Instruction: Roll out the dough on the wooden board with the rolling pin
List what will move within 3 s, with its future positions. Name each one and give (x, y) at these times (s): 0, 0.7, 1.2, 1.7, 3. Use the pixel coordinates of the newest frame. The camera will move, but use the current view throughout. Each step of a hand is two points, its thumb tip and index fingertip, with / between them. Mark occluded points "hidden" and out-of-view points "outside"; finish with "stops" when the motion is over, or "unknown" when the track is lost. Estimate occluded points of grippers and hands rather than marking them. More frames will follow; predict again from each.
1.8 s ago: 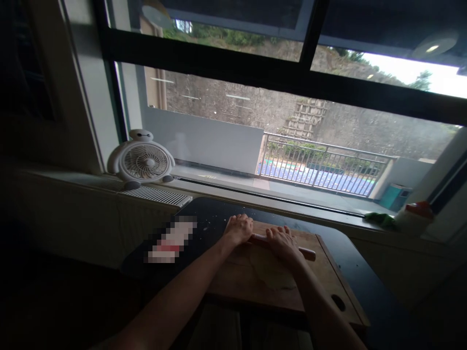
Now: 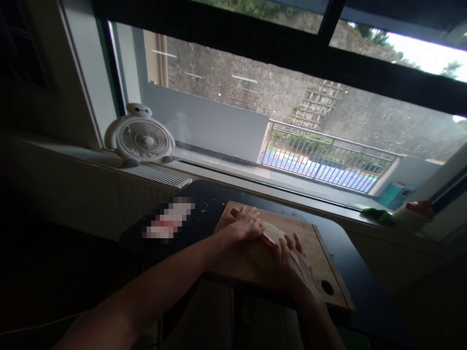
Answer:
wooden rolling pin: (266, 239) (268, 238) (261, 243) (259, 234) (261, 251)
right hand: (278, 246)/(279, 240) (284, 239)/(282, 238) (277, 250)/(274, 248) (283, 219)/(281, 224) (288, 248)/(286, 239)

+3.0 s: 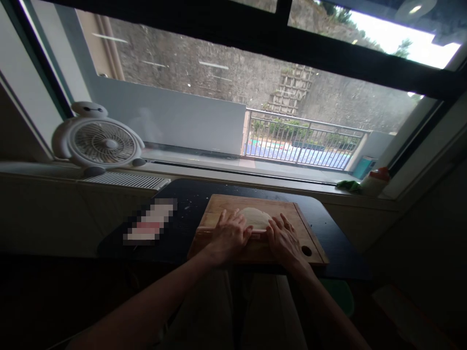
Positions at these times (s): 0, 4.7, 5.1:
wooden rolling pin: (246, 234) (254, 207) (255, 212)
right hand: (270, 227)/(268, 220) (271, 202)/(273, 204) (273, 210)/(272, 211)

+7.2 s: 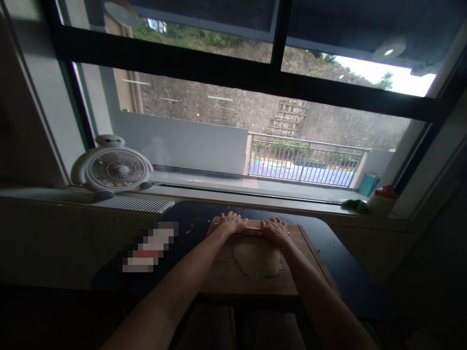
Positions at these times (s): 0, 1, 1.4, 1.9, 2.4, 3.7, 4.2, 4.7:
wooden rolling pin: (251, 230) (250, 236) (249, 246) (241, 238) (239, 239) (243, 240) (239, 233) (245, 247)
left hand: (247, 221)/(243, 222) (248, 226)/(245, 228) (240, 248)/(242, 238) (217, 240)/(222, 229) (215, 243)/(220, 231) (225, 244)/(229, 233) (223, 236)/(226, 226) (232, 248)/(236, 237)
right hand: (263, 225)/(264, 227) (265, 225)/(264, 229) (272, 238)/(269, 238) (267, 226)/(266, 224) (266, 222)/(266, 225) (266, 228)/(267, 224) (261, 212)/(263, 210) (270, 243)/(270, 233)

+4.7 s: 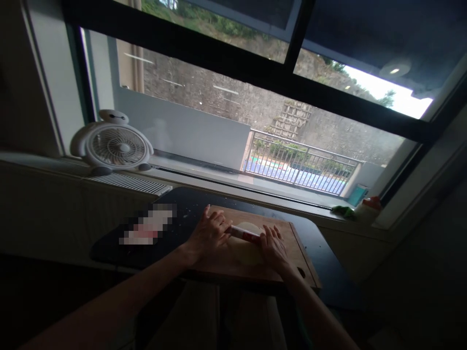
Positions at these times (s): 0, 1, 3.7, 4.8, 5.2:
wooden rolling pin: (240, 233) (240, 232) (244, 249) (242, 234) (242, 238)
left hand: (229, 232)/(233, 223) (237, 233)/(240, 227) (244, 239)/(243, 235) (240, 218)/(239, 217) (228, 223)/(229, 222)
right hand: (264, 233)/(263, 225) (262, 223)/(260, 221) (270, 261)/(270, 250) (263, 231)/(264, 235) (267, 238)/(270, 245)

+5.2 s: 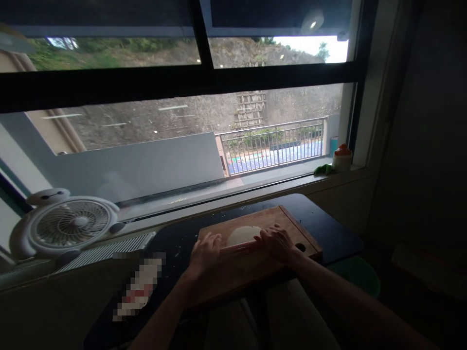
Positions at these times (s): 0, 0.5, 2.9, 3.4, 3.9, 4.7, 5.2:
wooden rolling pin: (237, 249) (257, 247) (249, 262) (247, 268) (254, 232) (250, 227) (251, 229)
left hand: (219, 242)/(222, 239) (240, 225)/(243, 220) unknown
right hand: (259, 236)/(266, 241) (283, 243)/(290, 249) (276, 299)/(259, 270) (275, 303)/(259, 279) (274, 229)/(269, 221) (263, 219)/(263, 218) (262, 228)/(263, 221)

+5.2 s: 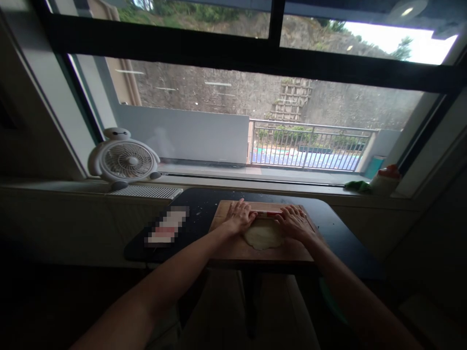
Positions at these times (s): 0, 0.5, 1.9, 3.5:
right hand: (279, 218)/(281, 212) (277, 207)/(277, 208) (280, 222)/(279, 221) (275, 214)/(275, 215)

